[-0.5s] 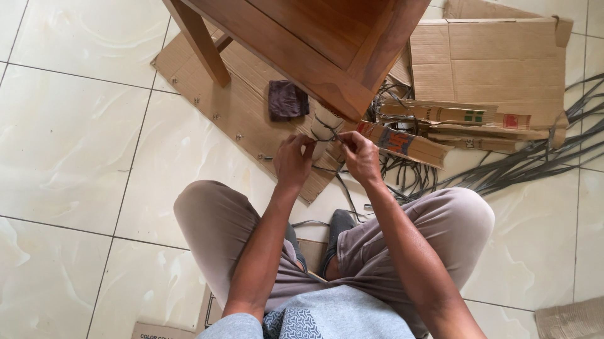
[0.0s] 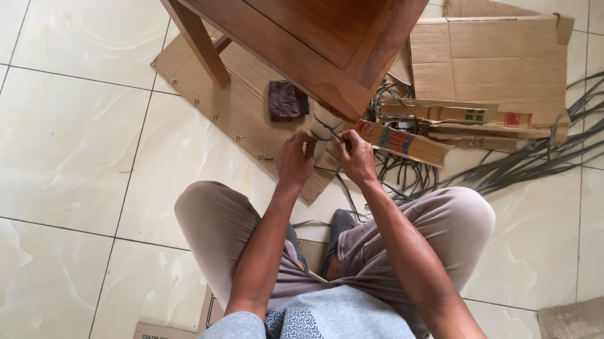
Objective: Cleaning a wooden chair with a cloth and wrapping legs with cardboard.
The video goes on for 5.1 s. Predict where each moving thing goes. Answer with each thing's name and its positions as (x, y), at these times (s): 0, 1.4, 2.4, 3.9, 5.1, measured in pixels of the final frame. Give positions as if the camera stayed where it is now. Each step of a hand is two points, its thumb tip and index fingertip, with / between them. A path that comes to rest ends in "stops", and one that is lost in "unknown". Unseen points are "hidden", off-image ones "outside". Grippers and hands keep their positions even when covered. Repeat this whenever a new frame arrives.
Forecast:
left hand: (313, 142)/(314, 144) (330, 137)/(314, 137) (341, 209)/(338, 204) (335, 194)/(329, 188) (334, 174)/(331, 173)
right hand: (336, 144)/(336, 140) (351, 137)/(348, 137) (358, 189)/(354, 189) (375, 180)/(376, 172) (344, 202)/(344, 202)

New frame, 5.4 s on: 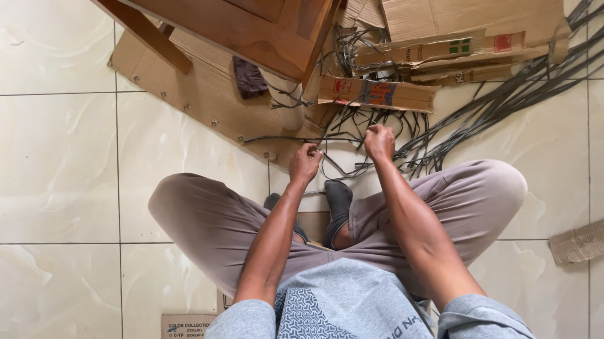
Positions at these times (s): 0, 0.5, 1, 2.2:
right hand: (367, 133)/(368, 130) (359, 135)/(357, 135) (352, 139)/(350, 139) (357, 128)/(357, 126)

